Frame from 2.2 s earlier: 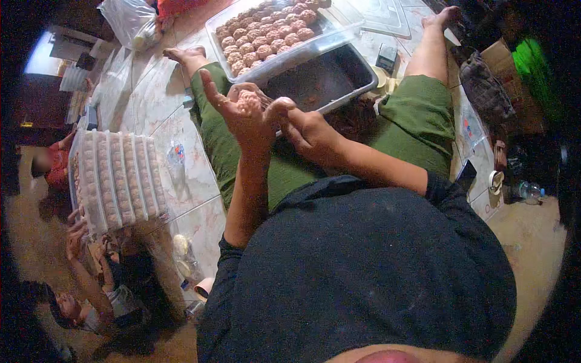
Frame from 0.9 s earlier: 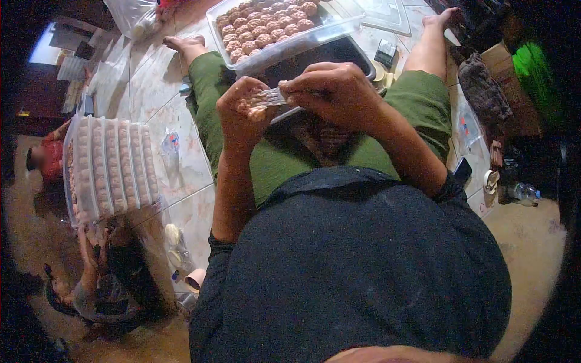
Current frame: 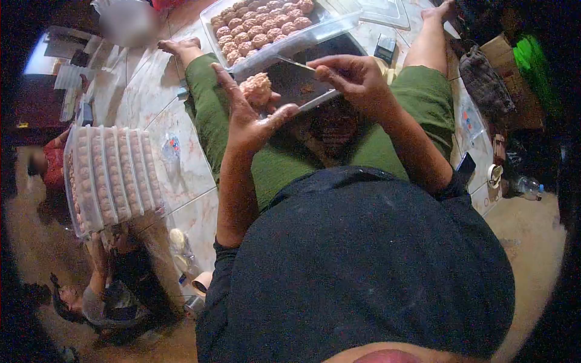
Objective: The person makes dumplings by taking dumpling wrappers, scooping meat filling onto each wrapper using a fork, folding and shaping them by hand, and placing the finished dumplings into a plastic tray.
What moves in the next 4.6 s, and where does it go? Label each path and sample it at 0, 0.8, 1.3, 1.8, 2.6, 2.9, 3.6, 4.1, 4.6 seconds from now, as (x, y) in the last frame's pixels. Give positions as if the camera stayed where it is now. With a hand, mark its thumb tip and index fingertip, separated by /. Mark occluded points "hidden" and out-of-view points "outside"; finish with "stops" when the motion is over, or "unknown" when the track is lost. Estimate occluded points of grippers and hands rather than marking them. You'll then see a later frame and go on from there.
open-topped meat dumpling: (256, 89) (250, 103) (251, 95) (250, 101) (253, 96) (249, 104) (244, 98) (245, 106) (246, 106)
metal fork: (298, 64) (272, 82) (284, 83) (272, 101) (286, 82) (271, 105) (278, 69) (289, 65) (267, 102)
left hand: (293, 108)/(223, 68) (270, 100)/(261, 92) (274, 91)/(204, 69) (274, 103)/(262, 92) (275, 97)/(218, 72) (269, 102)/(261, 93) (268, 96)/(206, 73) (267, 100)/(255, 98) (262, 101)/(233, 77)
right hand: (319, 72)/(310, 68) (301, 87)/(284, 79) (306, 92)/(294, 86) (297, 98)/(284, 91) (310, 94)/(298, 87) (297, 102)/(283, 95) (303, 75)/(294, 67) (310, 77)/(301, 65) (287, 105)/(279, 97)

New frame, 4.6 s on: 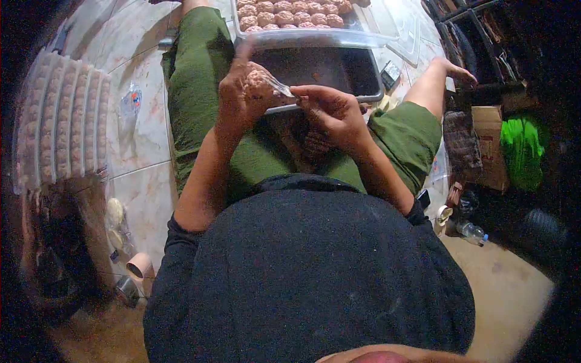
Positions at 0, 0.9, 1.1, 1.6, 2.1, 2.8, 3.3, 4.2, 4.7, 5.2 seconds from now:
open-topped meat dumpling: (257, 84) (264, 76) (259, 85) (261, 83) (261, 78) (254, 78) (305, 78) (359, 4) outside outside
metal fork: (283, 89) (301, 73) (279, 89) (289, 81) (287, 86) (323, 78) hidden hidden hidden hidden
left hand: (278, 86)/(255, 45) (281, 80)/(229, 39) (279, 86)/(273, 55) (275, 86)/(267, 74) (278, 84)/(239, 37) (279, 89)/(266, 60) (308, 112)/(274, 48) (276, 73)/(278, 56) (275, 72)/(276, 59) (303, 89)/(315, 77)
right hand: (305, 102)/(298, 89) (322, 93)/(315, 81) (301, 102)/(296, 90) (311, 85)/(304, 78) (306, 101)/(299, 88) (324, 88)/(323, 61) (301, 88)/(304, 51) (350, 23)/(357, 5) (362, 20)/(368, 5) (383, 89)/(381, 80)

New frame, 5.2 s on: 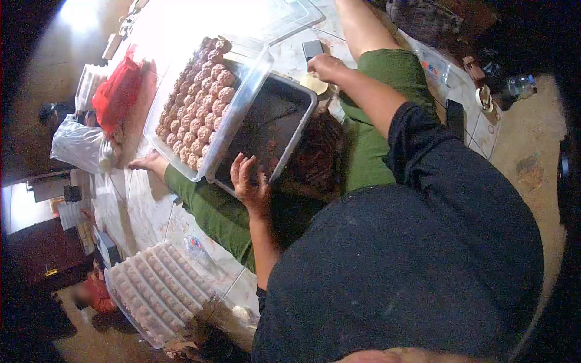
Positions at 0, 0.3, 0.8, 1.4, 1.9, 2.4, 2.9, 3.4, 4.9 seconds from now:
round dumpling wrapper: hidden hidden (314, 81) (314, 69) (272, 168) (260, 172) (208, 196) (194, 200) (205, 195)
left hand: (259, 170)/(253, 159) (258, 170)/(253, 164) (255, 173)/(250, 171) (255, 173)/(251, 170) (264, 170)/(258, 149) (252, 177)/(248, 171) (195, 200)/(189, 198) (191, 210)/(187, 205) (190, 201)/(193, 185)
right hand: (320, 74)/(312, 70) (314, 77)/(313, 77) (310, 74)/(314, 69) (308, 63)/(315, 61) (257, 158)/(260, 145) (257, 160)/(262, 154) (286, 72)/(284, 62) (268, 117)/(260, 112) (282, 97)/(281, 91)

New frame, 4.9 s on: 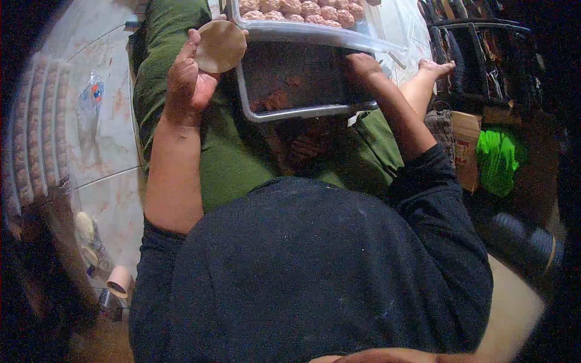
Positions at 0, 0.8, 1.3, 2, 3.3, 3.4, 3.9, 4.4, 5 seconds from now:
metal fork: hidden hidden (335, 86) (408, 130) (407, 154) (399, 155) (417, 125) (361, 153) hidden
round dumpling wrapper: (219, 46) (214, 46) (251, 70) (313, 82) (340, 101) (330, 96) (331, 107) (344, 148) (338, 100)
left hand: (198, 31)/(222, 22) (203, 38)/(218, 25) (231, 55)/(252, 44) (282, 53)/(336, 50) (283, 69)/(341, 66) (260, 62)/(335, 65) (263, 62)/(349, 72) (339, 96)/(348, 94) (375, 108)/(356, 33)
right hand: (347, 69)/(349, 64) (279, 92)/(281, 90) (333, 85)/(329, 82) (385, 118)/(382, 109) (376, 133)/(374, 120) (370, 141)/(369, 129) (391, 116)/(389, 111) (345, 131)/(333, 125) (411, 108)/(380, 95)

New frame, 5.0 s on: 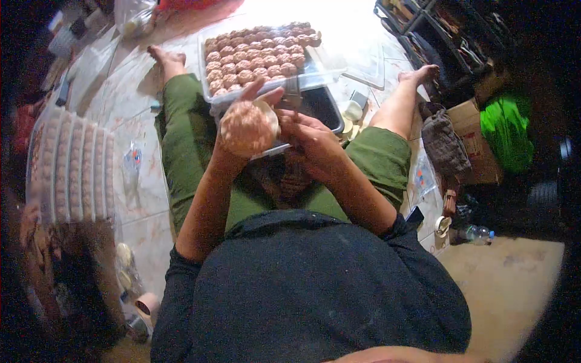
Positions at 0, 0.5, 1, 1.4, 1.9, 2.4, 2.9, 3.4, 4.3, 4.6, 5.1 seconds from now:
metal fork: hidden hidden hidden (276, 117) (273, 117) (271, 116) (268, 115) (264, 136) (293, 111) (250, 135) (247, 128)
round dumpling wrapper: (249, 128) (244, 132) (236, 122) (246, 111) (234, 129) (225, 119) (233, 123) (227, 132) (225, 123) (229, 134) (227, 138)
left hand: (261, 122)/(256, 82) (278, 135)/(249, 89) (268, 122)/(214, 90) (275, 117)/(200, 83) (277, 132)/(204, 78) (276, 127)/(190, 79) (252, 127)/(243, 123) (241, 130)/(229, 130) (251, 134)/(198, 87) (252, 137)/(245, 118) (239, 135)/(231, 131)
right hand: (288, 109)/(270, 112) (280, 139)/(271, 136) (262, 147)/(251, 134) (275, 127)/(261, 120) (267, 134)/(264, 138) (253, 149)/(254, 148) (289, 118)/(285, 108) (286, 138)/(280, 128) (310, 116)/(310, 114) (283, 136)/(276, 126) (273, 135)/(264, 125)

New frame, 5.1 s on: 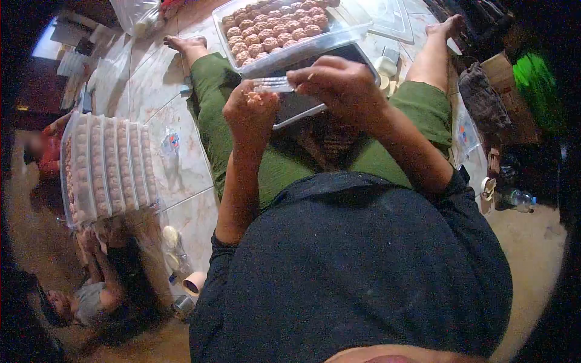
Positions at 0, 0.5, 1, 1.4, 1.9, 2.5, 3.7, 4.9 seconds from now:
metal fork: (280, 83) (302, 83) (270, 95) (270, 94) (275, 93) (283, 70) (267, 87) (303, 81)
round dumpling wrapper: (261, 100) (270, 91) (258, 94) (247, 98) (256, 100) (249, 95) (244, 98) (234, 99)
left hand: (273, 95)/(264, 92) (286, 92)/(221, 64) (279, 93)/(267, 83) (271, 92)/(247, 80) (278, 96)/(268, 92) (270, 89)/(259, 81) (261, 97)/(247, 84) (249, 95)/(224, 77)
right hand: (307, 87)/(296, 78) (320, 92)/(313, 93) (295, 98)/(287, 90) (296, 97)/(288, 88) (302, 100)/(291, 90) (307, 74)/(301, 64) (288, 87)/(281, 80) (317, 83)/(309, 79)

